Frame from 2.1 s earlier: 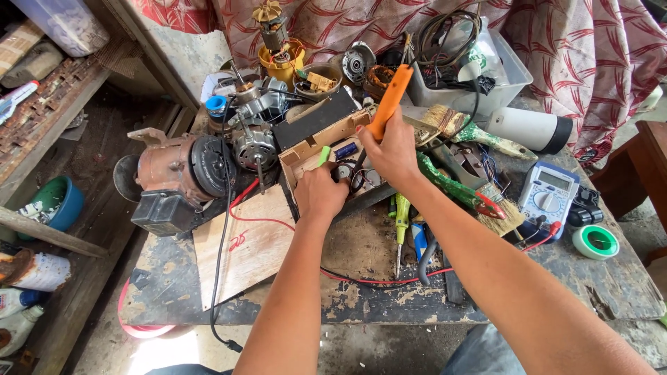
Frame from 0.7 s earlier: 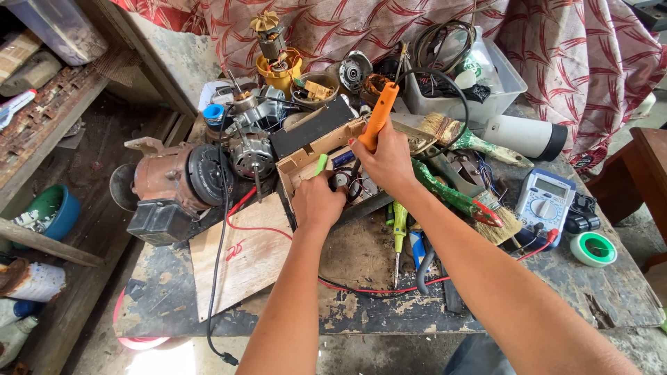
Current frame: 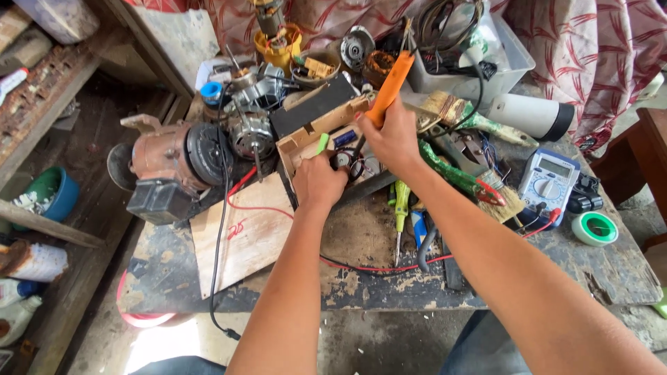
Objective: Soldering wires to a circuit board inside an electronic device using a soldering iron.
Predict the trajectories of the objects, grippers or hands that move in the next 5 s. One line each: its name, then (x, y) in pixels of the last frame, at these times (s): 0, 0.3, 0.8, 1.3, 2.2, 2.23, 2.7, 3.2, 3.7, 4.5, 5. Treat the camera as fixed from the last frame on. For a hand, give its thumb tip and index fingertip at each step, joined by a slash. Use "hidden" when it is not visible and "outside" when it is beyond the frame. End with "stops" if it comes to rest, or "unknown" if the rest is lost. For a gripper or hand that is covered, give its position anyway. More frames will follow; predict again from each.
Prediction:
left hand: (341, 168)/(332, 156) (339, 167)/(333, 155) (339, 167)/(332, 156) (339, 168)/(332, 156) (339, 170)/(332, 158) (339, 170)/(332, 158) (340, 172)/(333, 160) (345, 171)/(338, 171) (341, 174)/(333, 163) stops

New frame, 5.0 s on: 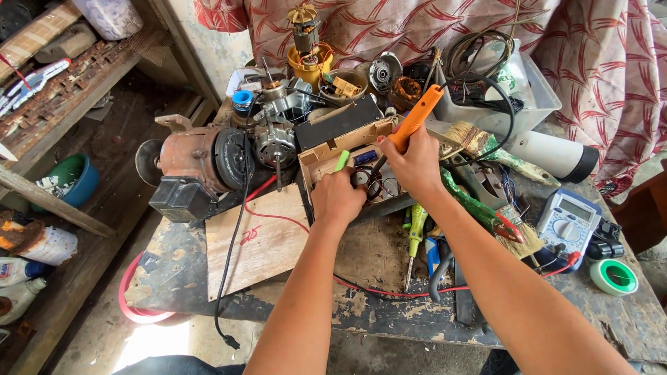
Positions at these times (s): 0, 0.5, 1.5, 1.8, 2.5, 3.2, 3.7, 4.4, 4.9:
orange soldering iron: (409, 127) (410, 126) (412, 125) (412, 124) (412, 127) (411, 124) (409, 127) (406, 131) (398, 140)
right hand: (383, 139)/(397, 135) (385, 138)/(397, 134) (388, 137)/(399, 136) (387, 137)/(399, 134) (387, 136)/(400, 133) (386, 138)/(398, 135) (383, 140)/(396, 136) (390, 134)/(390, 135) (382, 144)/(383, 140)

